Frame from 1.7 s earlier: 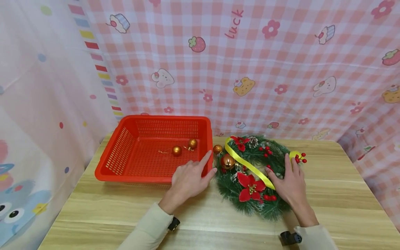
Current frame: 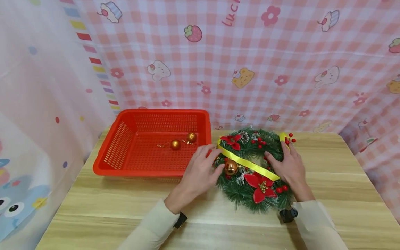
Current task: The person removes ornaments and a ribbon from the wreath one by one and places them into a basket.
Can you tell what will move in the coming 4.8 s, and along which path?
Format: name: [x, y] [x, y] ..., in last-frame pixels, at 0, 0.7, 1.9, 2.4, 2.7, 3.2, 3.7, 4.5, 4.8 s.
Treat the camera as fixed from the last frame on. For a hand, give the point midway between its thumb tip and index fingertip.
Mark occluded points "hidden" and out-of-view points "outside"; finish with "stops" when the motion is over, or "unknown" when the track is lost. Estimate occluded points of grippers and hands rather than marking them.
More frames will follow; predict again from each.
shiny gold ball ornament: [231, 167] [234, 167] [244, 162] [247, 163] [248, 160] [251, 158] [247, 154] [230, 145] [220, 143]
left hand: [221, 156] [235, 164] [246, 157] [248, 154] [250, 153] [252, 153] [249, 150] [232, 142] [223, 139]

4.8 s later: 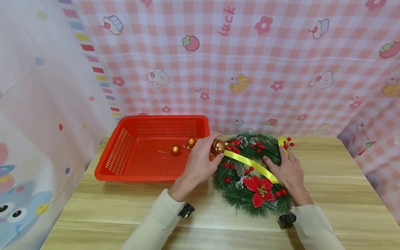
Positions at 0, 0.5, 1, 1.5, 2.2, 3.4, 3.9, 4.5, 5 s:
shiny gold ball ornament: [218, 147] [203, 146] [193, 145] [186, 146] [181, 147] [181, 139] stops
glittery gold ball ornament: [213, 160] [213, 160] [213, 160] [213, 160] [213, 160] [215, 168] [215, 168] [215, 169] [218, 175]
yellow satin ribbon: [252, 164] [252, 164] [252, 164] [252, 164] [252, 164] [245, 164] [243, 163] [244, 163] [247, 163]
left hand: [221, 143] [206, 142] [196, 142] [189, 142] [185, 142] [211, 155] stops

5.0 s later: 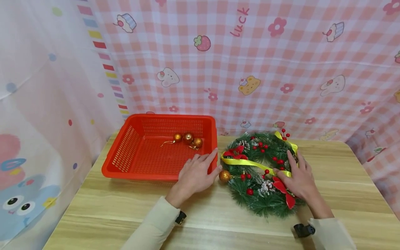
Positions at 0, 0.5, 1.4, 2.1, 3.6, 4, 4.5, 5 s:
glittery gold ball ornament: [224, 176] [225, 180] hidden [229, 186] [235, 184] [238, 183] [236, 180] [233, 176]
yellow satin ribbon: [256, 165] [257, 168] [258, 173] stops
left hand: [218, 156] [219, 156] [237, 182] [231, 179] [238, 178] [240, 178] [239, 175] [236, 170]

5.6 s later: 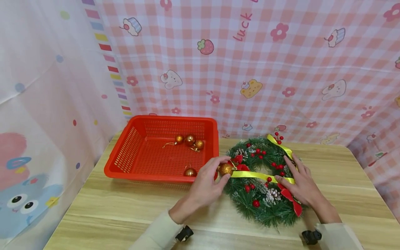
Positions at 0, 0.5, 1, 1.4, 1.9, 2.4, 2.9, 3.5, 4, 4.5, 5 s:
glittery gold ball ornament: [226, 169] [207, 161] [191, 156] [192, 156] [198, 153] stops
left hand: [228, 165] [209, 156] [194, 151] [194, 152] [195, 151] [215, 155] [220, 158] [220, 158] [220, 158] [221, 159] [255, 170]

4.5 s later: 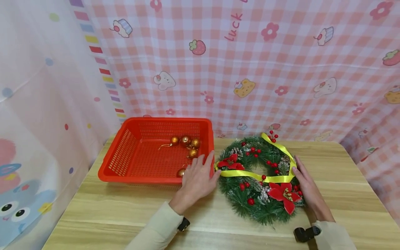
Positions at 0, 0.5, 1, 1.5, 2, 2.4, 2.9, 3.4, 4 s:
yellow satin ribbon: [255, 176] [255, 176] [258, 177] [256, 158] [255, 151] [266, 166] [255, 148] [224, 132] [174, 114]
left hand: [217, 159] [250, 168] [254, 169] [245, 152] [240, 147] [257, 161] [246, 147] [211, 131] [156, 113]

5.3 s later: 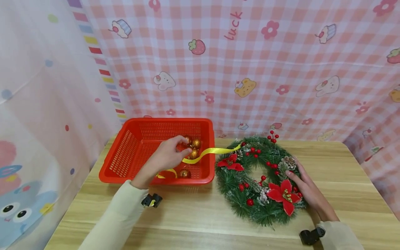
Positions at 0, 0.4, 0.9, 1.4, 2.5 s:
yellow satin ribbon: [189, 161] [166, 159] [207, 154] [193, 151] [165, 165]
left hand: [191, 147] [208, 147] [210, 148] [197, 144] unknown

